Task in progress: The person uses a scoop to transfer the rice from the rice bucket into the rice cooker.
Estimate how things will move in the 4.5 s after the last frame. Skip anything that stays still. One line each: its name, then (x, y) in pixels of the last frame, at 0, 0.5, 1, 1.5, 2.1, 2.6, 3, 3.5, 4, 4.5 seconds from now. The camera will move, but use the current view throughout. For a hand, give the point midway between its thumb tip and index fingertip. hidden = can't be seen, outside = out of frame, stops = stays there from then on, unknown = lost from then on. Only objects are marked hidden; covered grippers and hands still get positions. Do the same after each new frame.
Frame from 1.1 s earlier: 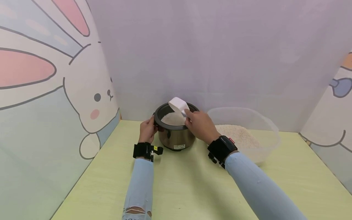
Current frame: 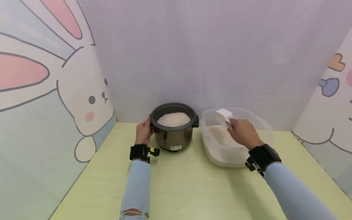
white rice scoop with blue handle: (225, 117) (234, 131) (230, 137) (226, 138) (224, 140) (221, 140) (221, 139) (221, 135) (220, 130) (223, 128)
right hand: (233, 127) (242, 138) (238, 139) (236, 140) (230, 143) (227, 143) (229, 140) (231, 135) (233, 131) (236, 129)

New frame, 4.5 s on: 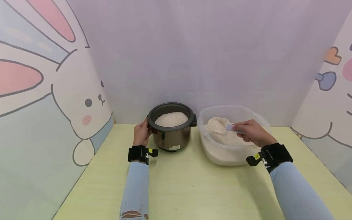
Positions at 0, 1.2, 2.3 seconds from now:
white rice scoop with blue handle: (221, 126) (224, 105) (198, 92)
right hand: (234, 127) (235, 111) (206, 98)

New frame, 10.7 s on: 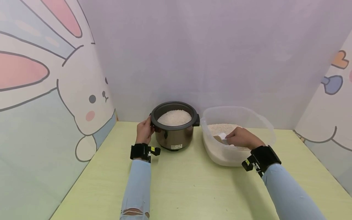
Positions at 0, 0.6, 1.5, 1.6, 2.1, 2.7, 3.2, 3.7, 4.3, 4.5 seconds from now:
white rice scoop with blue handle: (222, 139) (221, 139) (222, 135) (221, 135) (220, 131) (221, 127) (223, 121) (224, 112) (205, 95) (200, 95)
right hand: (227, 142) (227, 142) (230, 134) (231, 133) (232, 131) (234, 127) (237, 125) (237, 116) (218, 100) (211, 101)

